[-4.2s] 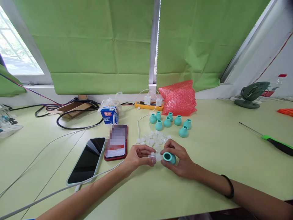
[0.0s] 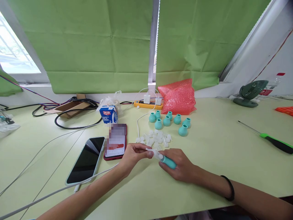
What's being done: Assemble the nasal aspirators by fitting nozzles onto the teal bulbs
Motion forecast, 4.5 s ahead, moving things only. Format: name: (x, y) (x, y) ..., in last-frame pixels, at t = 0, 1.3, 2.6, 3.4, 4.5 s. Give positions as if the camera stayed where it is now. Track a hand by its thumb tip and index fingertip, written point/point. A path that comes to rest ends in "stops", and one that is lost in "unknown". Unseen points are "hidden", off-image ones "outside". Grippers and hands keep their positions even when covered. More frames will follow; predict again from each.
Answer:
teal bulb: (169, 163) (181, 135) (194, 123) stops
clear plastic nozzle base: (159, 156) (178, 130) (198, 117) stops
white translucent nozzle tip: (152, 152) (175, 126) (200, 114) stops
clear plastic nozzle base: hidden hidden hidden (158, 148) (156, 156)
left hand: (154, 154)/(153, 151) (154, 158)/(158, 152) (147, 157)/(150, 154) (149, 156)/(153, 157) (152, 157)/(155, 157)
right hand: (162, 163)/(158, 155) (175, 134)/(175, 132) (194, 116)/(201, 111) (161, 155)/(155, 146) (160, 160)/(156, 156)

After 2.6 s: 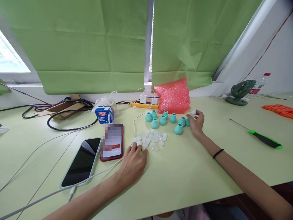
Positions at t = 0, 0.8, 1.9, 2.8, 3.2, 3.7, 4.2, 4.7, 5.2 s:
clear plastic nozzle base: hidden (154, 147) (153, 155) (152, 155) (153, 156) (153, 157) (154, 157) (155, 159) (154, 161)
left hand: (144, 157)/(146, 153) (145, 155)/(149, 156) (148, 157)/(151, 156) (148, 156)/(150, 156) (149, 154)/(150, 154) (150, 156)/(153, 157) (151, 160)/(157, 156) (152, 167)/(157, 165) (155, 166)/(156, 155)
right hand: (188, 115)/(195, 110) (157, 154)/(151, 146) (156, 159)/(152, 155) (156, 158)/(150, 153) (157, 158)/(150, 155) (157, 157)/(152, 154) (156, 155)/(156, 154) (156, 158)/(159, 157) (157, 159)/(161, 157)

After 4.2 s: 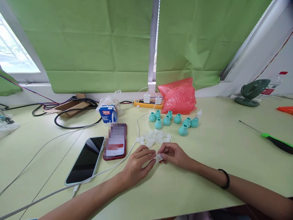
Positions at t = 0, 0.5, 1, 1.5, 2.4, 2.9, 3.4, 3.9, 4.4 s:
clear plastic nozzle base: (158, 158) (159, 161) (158, 162) (158, 161) (154, 159) (155, 159) (155, 162) (150, 156) (150, 151)
left hand: (155, 161)/(161, 157) (156, 169)/(161, 167) (159, 168)/(160, 156) (157, 166)/(161, 159) (160, 166)/(160, 158) (160, 167)/(160, 157) (160, 170)/(159, 162) (156, 157)/(155, 153) (151, 148)/(156, 144)
right hand: (160, 156)/(160, 155) (160, 160)/(163, 158) (161, 161)/(165, 158) (160, 160)/(165, 159) (164, 159)/(159, 162) (164, 159)/(158, 162) (165, 161)/(158, 166) (181, 125)/(182, 119) (181, 131)/(183, 128)

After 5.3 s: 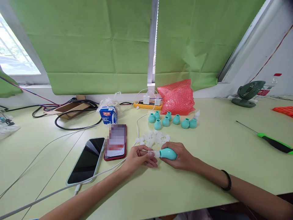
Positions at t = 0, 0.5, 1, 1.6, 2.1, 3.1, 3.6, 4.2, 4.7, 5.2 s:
teal bulb: (168, 154) (168, 156) (167, 159) (167, 159) (167, 161) (170, 166) (145, 161) (146, 162) (148, 165) (150, 169)
clear plastic nozzle base: (154, 154) (155, 156) (155, 159) (157, 160) (160, 163) (159, 173) (150, 149) (153, 152) (157, 160) (158, 164)
white translucent nozzle tip: hidden hidden hidden hidden hidden hidden hidden (169, 135) (164, 156) (165, 161)
left hand: (156, 153)/(153, 153) (155, 157)/(152, 156) (155, 164)/(157, 156) (156, 164)/(156, 161) (155, 167)/(159, 159) (163, 176)/(165, 166) (153, 154)/(153, 159) (156, 157)/(156, 153) (160, 165)/(160, 157) (160, 168)/(163, 160)
right hand: (163, 157)/(163, 154) (164, 157)/(162, 155) (162, 162)/(162, 160) (163, 167)/(164, 163) (162, 174)/(164, 164) (168, 177)/(160, 170) (172, 133)/(172, 128) (170, 138)/(168, 134) (167, 160)/(161, 155) (168, 163)/(161, 160)

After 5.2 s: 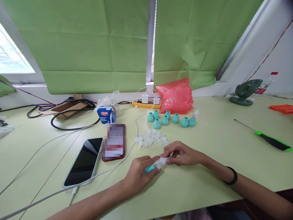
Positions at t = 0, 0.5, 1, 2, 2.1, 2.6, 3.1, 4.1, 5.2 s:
teal bulb: (149, 169) (149, 170) (181, 144) (185, 128) stops
clear plastic nozzle base: (157, 164) (158, 166) (184, 134) (188, 121) stops
white translucent nozzle tip: (164, 161) (163, 162) (186, 130) (190, 116) stops
left hand: (160, 169)/(162, 160) (159, 170)/(162, 158) (156, 163)/(159, 148) (152, 158)/(159, 155) (150, 158)/(157, 152) (152, 151)/(153, 135) (158, 141)/(160, 132) (154, 143)/(161, 137) (155, 142)/(159, 142)
right hand: (167, 163)/(160, 160) (167, 165)/(161, 163) (182, 126)/(182, 128) (189, 116)/(189, 114) (183, 122)/(183, 119) (155, 150)/(151, 133) (159, 145)/(151, 136) (160, 135)/(159, 135) (166, 131)/(165, 131)

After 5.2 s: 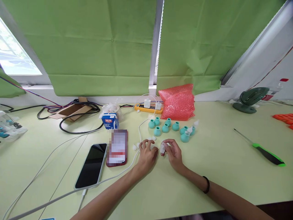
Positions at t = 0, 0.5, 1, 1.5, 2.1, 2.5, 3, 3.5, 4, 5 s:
clear plastic nozzle base: (163, 148) (163, 147) (161, 148) (152, 157) (149, 156) (148, 158) (149, 156) (150, 156) (150, 157) (147, 158)
left hand: (155, 151)/(158, 151) (156, 152)/(159, 152) (154, 150)/(158, 151) (149, 156)/(149, 152) (146, 158)/(148, 155) (147, 158)/(150, 157) (147, 160)/(150, 158) (147, 160)/(151, 157) (147, 161)/(153, 158) (151, 164)/(150, 156)
right hand: (165, 145)/(165, 144) (167, 144)/(166, 144) (164, 145)/(165, 143) (157, 155)/(157, 151) (152, 155)/(153, 152) (151, 157)/(152, 157) (151, 156)/(153, 156) (151, 157)/(153, 156) (152, 156)/(153, 156) (151, 162)/(152, 162)

